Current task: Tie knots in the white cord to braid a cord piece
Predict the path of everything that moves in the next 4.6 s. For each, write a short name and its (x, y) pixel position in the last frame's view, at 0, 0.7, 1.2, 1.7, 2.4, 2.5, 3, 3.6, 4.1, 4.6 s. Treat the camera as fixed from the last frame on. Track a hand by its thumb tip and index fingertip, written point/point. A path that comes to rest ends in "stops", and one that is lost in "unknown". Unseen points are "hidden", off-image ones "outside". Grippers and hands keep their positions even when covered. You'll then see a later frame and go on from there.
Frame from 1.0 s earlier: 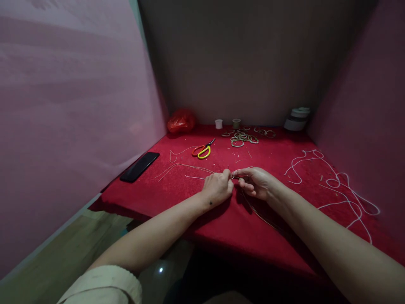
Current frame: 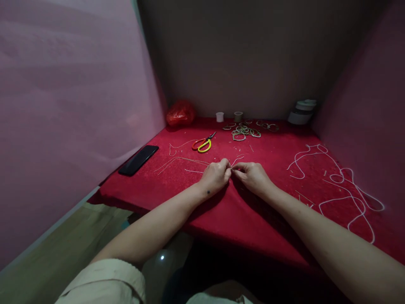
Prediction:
left hand: (228, 170)/(229, 169) (229, 172)/(230, 169) (231, 171)/(229, 170) (224, 186)/(221, 189) (222, 177)/(220, 179) (219, 181)/(217, 185) (216, 185)/(214, 187) (231, 173)/(230, 173) (230, 174)/(231, 174) (227, 179)/(235, 180)
right hand: (233, 170)/(229, 171) (234, 169)/(231, 173) (237, 171)/(233, 176) (236, 171)/(232, 174) (237, 171)/(236, 177) (238, 171)/(238, 176) (242, 172)/(238, 175) (238, 171)/(236, 174) stops

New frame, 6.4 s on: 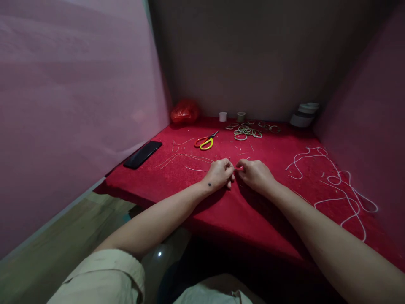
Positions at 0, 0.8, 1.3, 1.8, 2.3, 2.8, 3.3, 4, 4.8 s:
left hand: (233, 169)/(234, 173) (232, 172)/(233, 173) (231, 171)/(233, 174) (218, 166)/(213, 163) (218, 162)/(216, 160) (233, 173)/(227, 173) (227, 163)/(226, 174) (231, 174)/(224, 179) (235, 187)/(231, 188)
right hand: (240, 170)/(237, 167) (239, 171)/(237, 177) (240, 172)/(235, 178) (233, 169)/(237, 176) (235, 170)/(236, 176) (234, 168)/(232, 172) (235, 168)/(234, 172) stops

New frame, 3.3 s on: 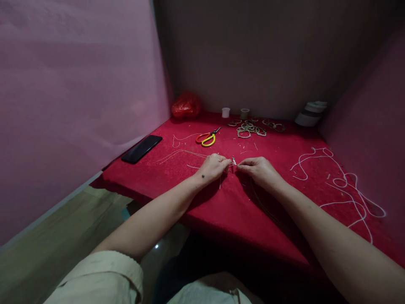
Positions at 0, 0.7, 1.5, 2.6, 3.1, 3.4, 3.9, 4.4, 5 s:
braided white cord piece: (235, 163) (236, 164) (236, 164) (234, 163) (225, 163) (220, 164) (222, 167) stops
left hand: (230, 161)/(228, 172) (233, 173)/(226, 178) (237, 186)/(233, 187) (223, 162)/(222, 165) (219, 159)/(217, 163) (220, 153)/(219, 158) (211, 163)/(215, 169) (210, 172)/(210, 176) (220, 164)/(221, 164)
right hand: (238, 167)/(236, 170) (240, 166)/(238, 170) (239, 165)/(239, 171) (239, 167)/(236, 171) (225, 172)/(222, 169) (222, 171)/(224, 172) (226, 172)/(226, 174) (227, 173)/(224, 169) (224, 167)/(222, 170)

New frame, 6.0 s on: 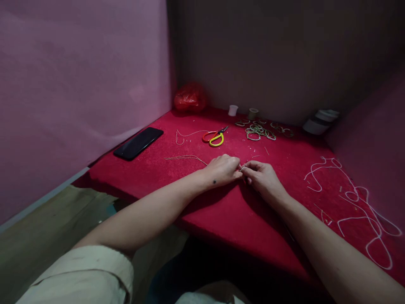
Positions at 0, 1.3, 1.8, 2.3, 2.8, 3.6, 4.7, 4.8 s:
left hand: (242, 174)/(237, 172) (238, 168)/(237, 174) (241, 172)/(239, 178) (230, 168)/(226, 174) (221, 175)/(216, 180) (235, 171)/(236, 171) (244, 171)/(238, 177) (244, 172)/(239, 177)
right hand: (243, 169)/(243, 175) (247, 170)/(242, 171) (243, 171)/(244, 176) (263, 173)/(262, 174) (259, 168)/(259, 168) (252, 167)/(253, 169) (251, 168)/(253, 172) (250, 168)/(252, 173)

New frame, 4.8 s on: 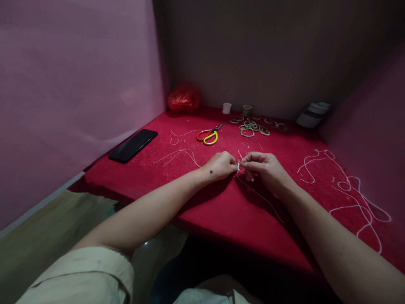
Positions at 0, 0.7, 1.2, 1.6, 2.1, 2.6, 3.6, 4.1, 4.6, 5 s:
left hand: (237, 168)/(233, 174) (239, 169)/(231, 173) (237, 170)/(230, 172) (242, 169)/(233, 174) (233, 169)/(235, 175) (230, 173)/(232, 175) (232, 166)/(233, 169) (231, 167)/(231, 175) (234, 172)/(233, 181) (232, 174)/(233, 181)
right hand: (242, 164)/(244, 168) (240, 165)/(244, 167) (241, 165)/(246, 169) (237, 169)/(244, 173) (241, 161)/(241, 163) (237, 163)/(237, 169) (241, 162)/(238, 164) (243, 169)/(241, 166) (238, 172)/(238, 175) (239, 170)/(237, 174)

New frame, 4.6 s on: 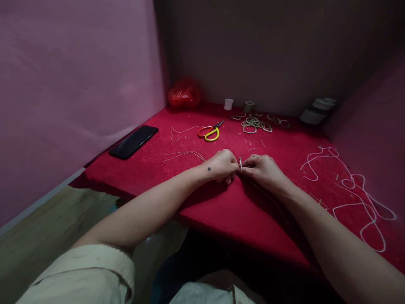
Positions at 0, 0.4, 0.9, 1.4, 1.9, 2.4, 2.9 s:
left hand: (236, 169)/(235, 178) (234, 171)/(235, 178) (237, 170)/(234, 176) (239, 174)/(232, 181) (234, 176)/(228, 179) (246, 167)/(246, 171) (242, 169)/(241, 172)
right hand: (240, 169)/(240, 172) (241, 167)/(239, 171) (243, 166)/(240, 171) (259, 160)/(258, 164) (266, 153)/(266, 155) (261, 156)/(260, 159) (252, 169)/(249, 173)

